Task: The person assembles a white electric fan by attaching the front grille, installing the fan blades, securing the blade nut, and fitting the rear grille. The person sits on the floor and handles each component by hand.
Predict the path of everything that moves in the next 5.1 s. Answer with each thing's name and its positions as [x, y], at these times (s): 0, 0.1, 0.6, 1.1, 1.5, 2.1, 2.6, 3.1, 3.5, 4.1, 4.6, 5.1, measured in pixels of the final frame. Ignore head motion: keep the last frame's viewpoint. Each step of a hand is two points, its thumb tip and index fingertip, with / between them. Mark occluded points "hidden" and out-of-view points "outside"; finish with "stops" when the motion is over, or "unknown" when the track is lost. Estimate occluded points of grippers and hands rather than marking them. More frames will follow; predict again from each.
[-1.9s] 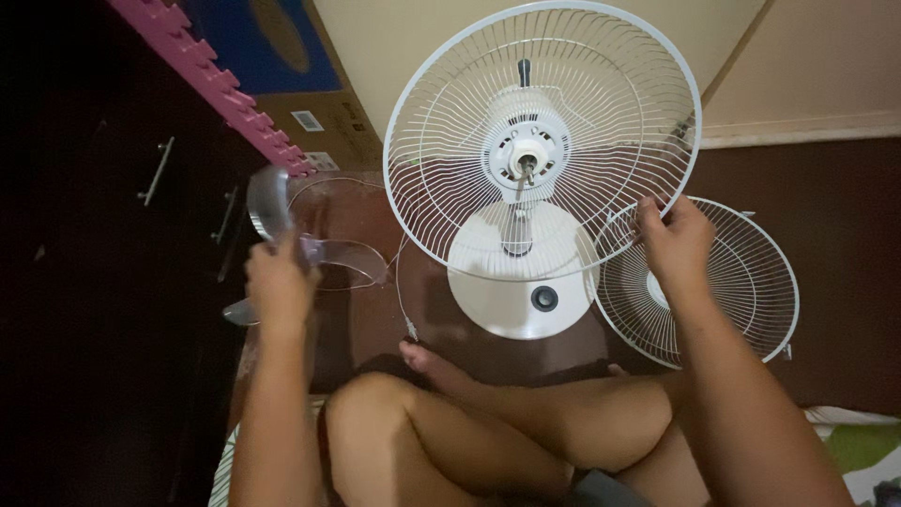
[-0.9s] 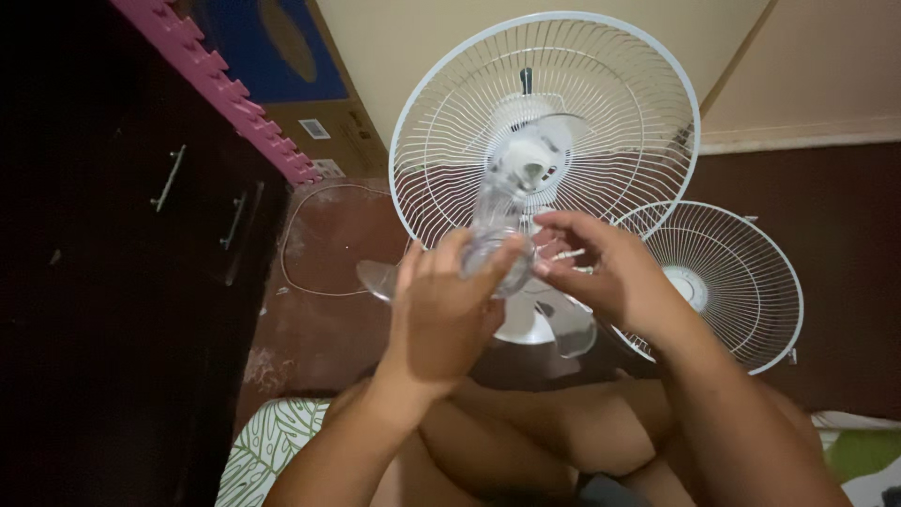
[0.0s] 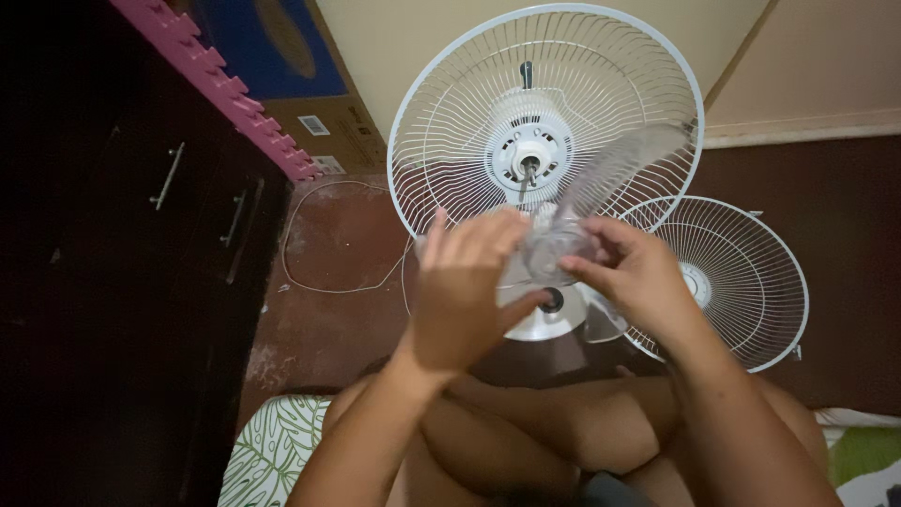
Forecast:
clear plastic fan blade: [559, 249] [582, 250] [563, 220] [538, 191] [534, 186] [530, 178] stops
round black blade nut: [552, 300] [552, 300] [552, 300] [552, 300] [552, 300] [552, 300] [552, 300] [552, 300] [552, 300] [552, 300] [541, 290] [530, 294]
left hand: [547, 296]/[521, 224] [508, 252]/[478, 203] [374, 152]/[395, 133] [378, 155]/[411, 139] [380, 153]/[414, 138] [378, 156]/[413, 141] [382, 159]/[395, 140] [427, 192]/[418, 187] stops
right hand: [569, 267]/[568, 237] [589, 263]/[591, 228] [569, 231]/[582, 196] [546, 204]/[558, 171] [541, 198]/[555, 164] [535, 194]/[545, 148] [538, 194]/[547, 149] [536, 193]/[547, 147] [544, 194]/[564, 148] [512, 344]/[510, 325] [537, 297]/[542, 296] [526, 311]/[532, 307]

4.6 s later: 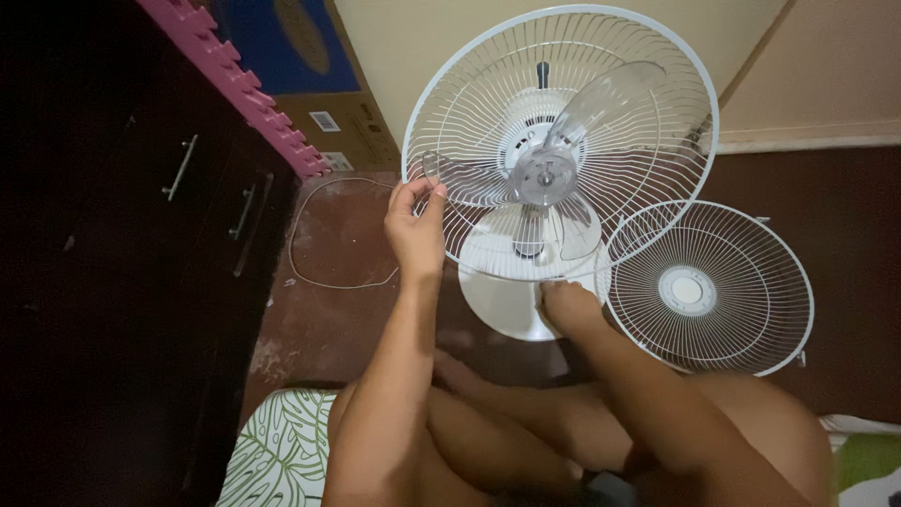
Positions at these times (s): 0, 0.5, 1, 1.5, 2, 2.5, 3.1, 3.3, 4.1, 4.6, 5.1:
round black blade nut: [552, 292] [542, 295] [530, 242] [550, 186] stops
right hand: [547, 298]/[552, 298] [535, 312]/[541, 308] [528, 266]/[538, 242] [543, 209]/[560, 181] [547, 213]/[548, 181] [560, 206]/[548, 180] [547, 209]/[565, 173] [562, 208]/[541, 182] [563, 211]/[542, 186] [553, 208]/[562, 172] [541, 214]/[561, 167]

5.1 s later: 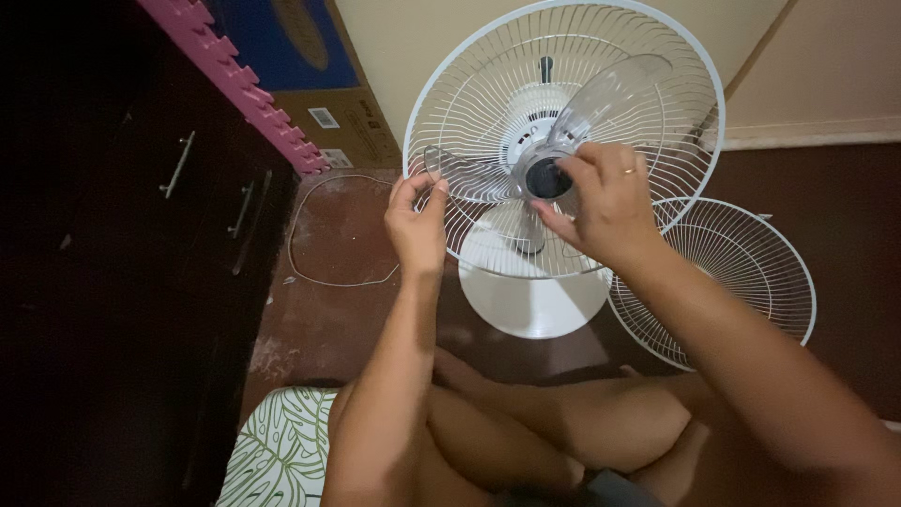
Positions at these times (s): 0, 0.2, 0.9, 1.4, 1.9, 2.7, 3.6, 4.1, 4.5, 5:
right hand: [541, 209]/[561, 162] [547, 204]/[559, 168] [546, 203]/[562, 166] [549, 207]/[560, 164] [559, 210]/[538, 182] [547, 205]/[552, 167] [571, 214]/[588, 170] [747, 288]/[751, 281] [744, 366]/[737, 336] [750, 369]/[741, 342]

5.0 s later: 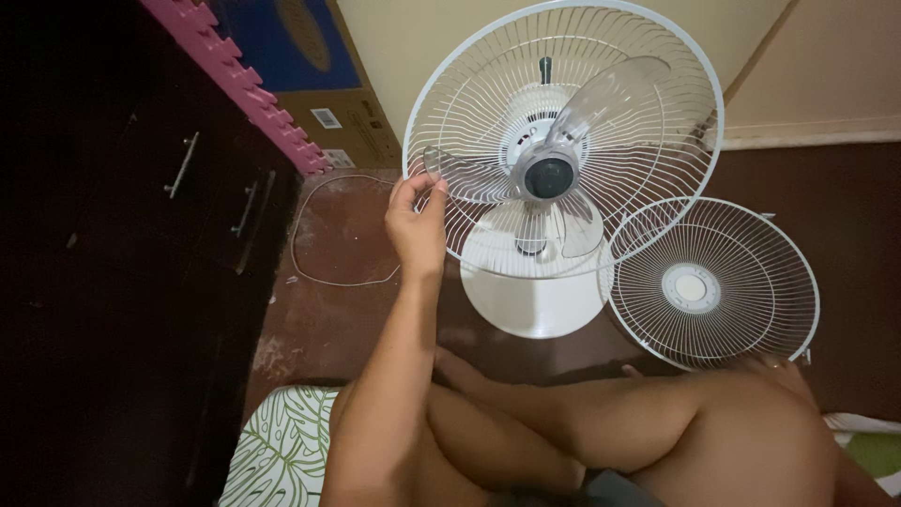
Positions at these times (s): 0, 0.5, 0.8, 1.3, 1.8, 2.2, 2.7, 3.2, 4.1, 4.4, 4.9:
white wire front grille with solid center disc: [708, 284] [719, 270] [732, 267] [710, 303] [654, 291] [615, 239] [564, 184] [558, 169] stops
left hand: [441, 185]/[436, 178] [441, 185]/[436, 181] [441, 186]/[436, 181] [440, 186]/[435, 181] [440, 186]/[433, 179] [393, 198]/[411, 198] [378, 201]/[395, 199] [384, 192]/[404, 193] [387, 197]/[404, 202] [392, 201]/[402, 197] [399, 209]/[404, 196]
right hand: [753, 370]/[743, 342] [778, 342]/[762, 319] [804, 281]/[792, 276] [808, 260]/[797, 269] [790, 199]/[760, 209] [805, 144]/[775, 164] [744, 84]/[733, 66] [692, 73]/[706, 43] [680, 97]/[704, 54] [669, 98]/[696, 56] [662, 97]/[692, 53]

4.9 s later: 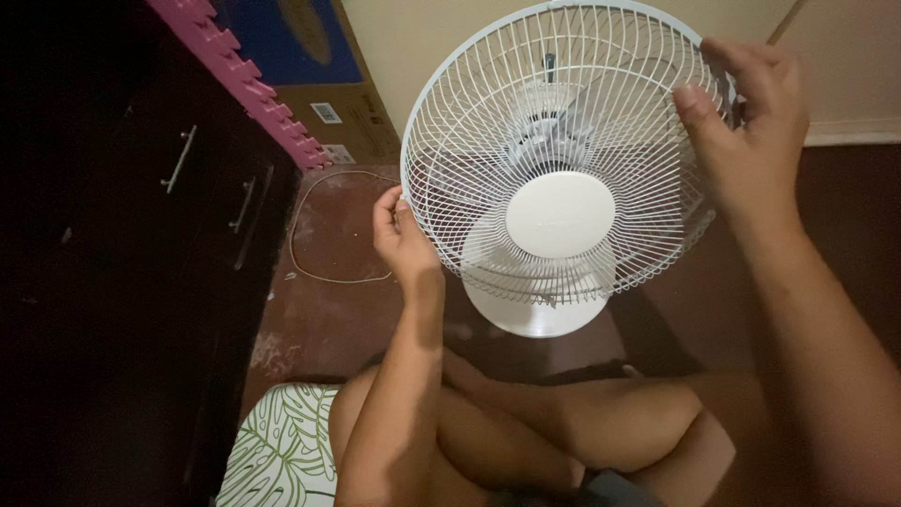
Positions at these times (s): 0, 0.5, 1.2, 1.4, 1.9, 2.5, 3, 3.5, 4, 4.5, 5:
left hand: [404, 203]/[409, 190] [404, 201]/[403, 186] [411, 207]/[401, 183] [452, 213]/[401, 187] [455, 210]/[414, 183] [472, 214]/[407, 188] [475, 212]/[403, 185] [480, 212]/[408, 183] [482, 213]/[408, 182] [475, 212]/[405, 183] [471, 214]/[402, 187]
right hand: [676, 92]/[707, 46] [670, 98]/[703, 53] [669, 134]/[729, 78] [674, 129]/[730, 80] [678, 131]/[731, 82] [670, 130]/[731, 74] [687, 175]/[756, 152] [694, 176]/[734, 154] [696, 176]/[726, 153] [704, 153]/[776, 112] [523, 80]/outside

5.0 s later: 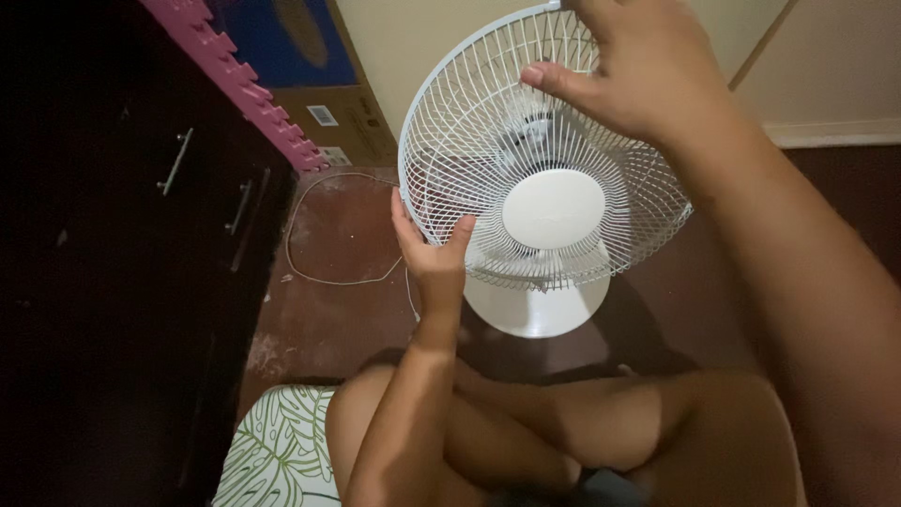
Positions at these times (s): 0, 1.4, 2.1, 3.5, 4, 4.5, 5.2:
left hand: [470, 215]/[401, 188] [512, 280]/[538, 291] [512, 277]/[536, 280] [459, 195]/[411, 154] [403, 197]/[384, 166] [347, 335]/[371, 291] [350, 357]/[374, 312]
right hand: [522, 84]/outside [547, 78]/[576, 6] [549, 82]/[575, 8] [702, 162]/[723, 140] [780, 179]/[776, 146] [798, 315]/[771, 257] [784, 357]/[758, 300]

